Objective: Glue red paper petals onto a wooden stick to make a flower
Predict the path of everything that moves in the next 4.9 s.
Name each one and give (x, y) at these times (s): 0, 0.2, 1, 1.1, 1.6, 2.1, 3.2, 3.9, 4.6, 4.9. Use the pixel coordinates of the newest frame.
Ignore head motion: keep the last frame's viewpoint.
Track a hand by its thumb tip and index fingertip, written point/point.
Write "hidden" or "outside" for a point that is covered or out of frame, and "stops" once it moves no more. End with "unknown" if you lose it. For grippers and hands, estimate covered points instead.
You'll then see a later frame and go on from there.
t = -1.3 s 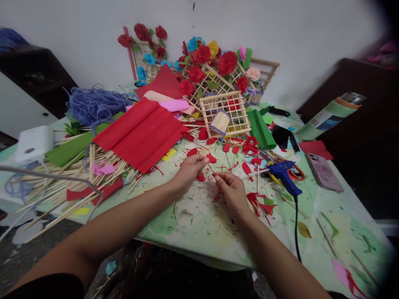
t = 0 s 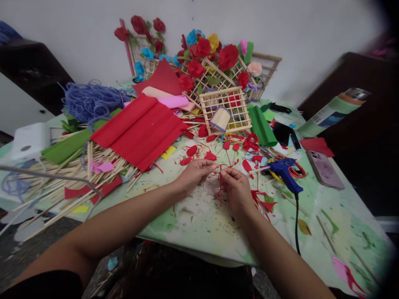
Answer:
blue hot glue gun: (283, 170) (283, 170) (283, 170) (283, 170) (283, 170) (283, 170) (283, 167) (236, 184) (237, 178) (237, 179)
short thin wooden stick: (216, 168) (220, 172) (220, 173) (220, 173) (215, 172) (212, 172) (199, 145) (211, 170) (215, 167) (214, 166)
thin red paper strip: (221, 178) (221, 179) (223, 178) (224, 178) (222, 175) (219, 179) (214, 185) hidden hidden hidden
left hand: (220, 166)/(218, 169) (223, 173)/(219, 173) (222, 175)/(217, 177) (222, 175)/(217, 177) (214, 166)/(216, 168) (213, 164)/(214, 165) (202, 150)/(201, 149) (214, 163)/(212, 164) stops
right hand: (221, 172)/(221, 174) (223, 169)/(223, 171) (226, 168)/(226, 171) (230, 167)/(230, 170) (222, 172)/(222, 175) (219, 174)/(218, 181) (278, 176)/(299, 176) (239, 196)/(235, 188) (240, 191)/(235, 194) (239, 192)/(236, 196)

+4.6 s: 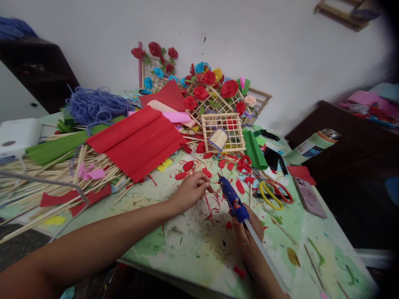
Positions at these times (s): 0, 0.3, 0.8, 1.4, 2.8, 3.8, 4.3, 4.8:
blue hot glue gun: (233, 199) (232, 200) (227, 202) (234, 200) (233, 206) (238, 202) (275, 191) (266, 189)
short thin wooden stick: (211, 185) (210, 184) (210, 184) (211, 184) (213, 184) (214, 184) (211, 182) (198, 159)
left hand: (211, 184)/(208, 184) (212, 184)/(208, 184) (211, 184)/(208, 184) (212, 184)/(210, 184) (217, 187)/(214, 190) (214, 183)/(210, 183) (210, 176)/(207, 180) (200, 161)/(198, 162)
right hand: (235, 213)/(229, 215) (233, 214)/(229, 218) (230, 216)/(227, 219) (235, 214)/(229, 213) (236, 220)/(231, 217) (238, 217)/(232, 218) (264, 204)/(266, 203) (260, 191)/(273, 186)

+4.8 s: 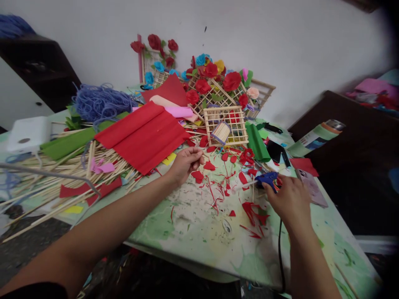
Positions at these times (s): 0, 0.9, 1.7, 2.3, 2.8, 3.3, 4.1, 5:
short thin wooden stick: (202, 151) (207, 166) (219, 175) stops
left hand: (204, 153)/(202, 154) (211, 161)/(208, 162) (219, 176)/(216, 178) (219, 175)/(215, 177) (218, 175)/(214, 177) (217, 181)/(217, 184) (217, 175)/(217, 177) (217, 175)/(214, 177)
right hand: (262, 181)/(276, 176) (218, 174)/(218, 176) (225, 172)/(224, 170) (225, 172)/(225, 171) (228, 171)/(226, 171) (225, 170)/(225, 176) (223, 175)/(223, 177) (216, 182)/(215, 181)

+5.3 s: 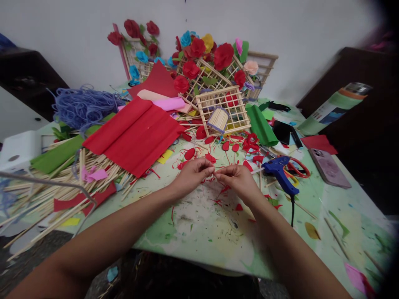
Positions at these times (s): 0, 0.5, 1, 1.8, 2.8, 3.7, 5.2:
thin red paper strip: (215, 176) (217, 174) (217, 173) (215, 175) (213, 177) (223, 174) (215, 175)
left hand: (215, 169)/(213, 172) (214, 166)/(211, 169) (212, 163)/(205, 167) (210, 163)/(205, 171) (209, 155)/(204, 176) (217, 170)/(212, 174) (216, 170)/(210, 172)
right hand: (216, 176)/(214, 176) (219, 170)/(219, 174) (219, 169)/(216, 172) (217, 171)/(213, 173) (214, 172)/(212, 174) (225, 164)/(224, 167) (218, 174)/(218, 161)

